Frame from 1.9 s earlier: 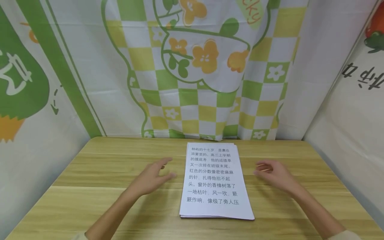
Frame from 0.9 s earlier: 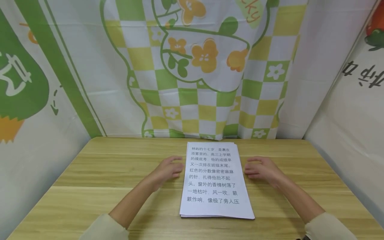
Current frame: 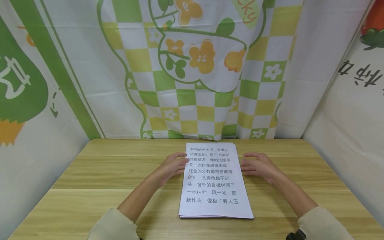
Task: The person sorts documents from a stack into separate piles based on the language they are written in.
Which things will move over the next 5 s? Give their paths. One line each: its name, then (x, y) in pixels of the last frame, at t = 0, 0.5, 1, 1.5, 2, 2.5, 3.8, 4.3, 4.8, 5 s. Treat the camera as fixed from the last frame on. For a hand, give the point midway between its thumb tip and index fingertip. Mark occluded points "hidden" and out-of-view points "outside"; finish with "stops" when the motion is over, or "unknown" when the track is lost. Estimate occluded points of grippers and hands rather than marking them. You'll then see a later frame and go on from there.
white sheet with Chinese text: (213, 177) (213, 176) (216, 176) (216, 176) (217, 175) (210, 174) (172, 169) (159, 171) (150, 176) (149, 176)
left hand: (183, 157) (184, 155) (182, 153) (187, 159) (186, 160) (179, 158) (141, 156) (129, 158) (121, 160) (122, 161)
right hand: (237, 158) (234, 156) (235, 155) (234, 157) (233, 157) (229, 155) (197, 156) (186, 156) (177, 158) (177, 158)

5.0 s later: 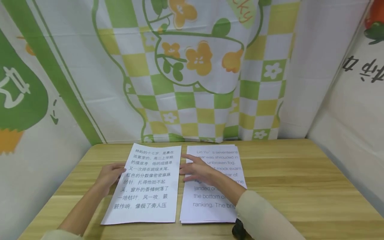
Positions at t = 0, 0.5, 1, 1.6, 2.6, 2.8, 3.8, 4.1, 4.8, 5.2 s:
left hand: (122, 166) (120, 166) (127, 162) (159, 165) (179, 167) (181, 168) (182, 168) (182, 166) (181, 161) (181, 164)
right hand: (176, 162) (176, 163) (180, 164) (215, 161) (239, 161) (238, 160) (237, 161) (237, 160) (235, 159) (233, 160)

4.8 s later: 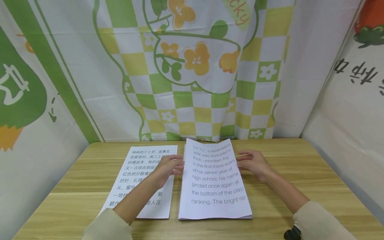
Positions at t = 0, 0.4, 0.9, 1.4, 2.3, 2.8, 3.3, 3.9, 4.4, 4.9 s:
white sheet with English text: (212, 179) (212, 181) (212, 182) (218, 180) (243, 176) (254, 174) (263, 173) (274, 174) stops
left hand: (179, 159) (179, 163) (182, 164) (186, 163) (207, 160) (217, 160) (226, 161) (239, 165) stops
right hand: (231, 158) (230, 158) (228, 158) (234, 156) (257, 154) (268, 151) (273, 149) (287, 151) (290, 155) (289, 158)

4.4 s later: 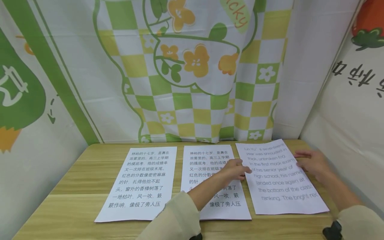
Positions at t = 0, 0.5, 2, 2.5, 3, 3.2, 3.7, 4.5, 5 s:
left hand: (240, 165) (241, 165) (207, 162) (191, 159) (180, 160) stops
right hand: (289, 157) (288, 159) (236, 159) (233, 161) stops

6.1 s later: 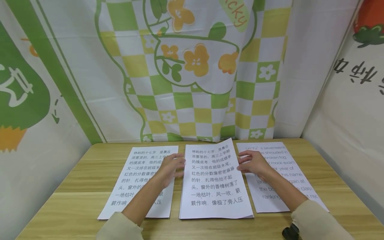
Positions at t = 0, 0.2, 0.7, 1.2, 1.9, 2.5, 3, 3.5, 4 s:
white sheet with Chinese text: (212, 177) (212, 176) (213, 172) (212, 176) (214, 180) (205, 180) (193, 179) (179, 178) (162, 176)
left hand: (179, 157) (180, 157) (181, 158) (180, 160) (180, 160) (173, 159) (163, 158) (150, 157) (133, 156)
right hand: (231, 161) (230, 162) (231, 161) (231, 161) (230, 160) (224, 161) (213, 159) (200, 159) (186, 157)

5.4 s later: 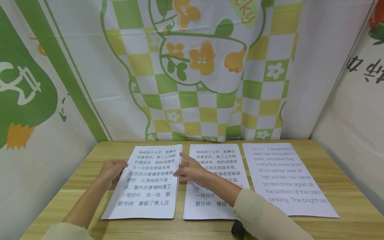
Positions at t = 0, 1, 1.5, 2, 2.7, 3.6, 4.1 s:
left hand: (123, 163) (132, 160) (162, 161) (177, 165) (180, 165) stops
right hand: (172, 162) (180, 162) (211, 160) (233, 157) (239, 163) stops

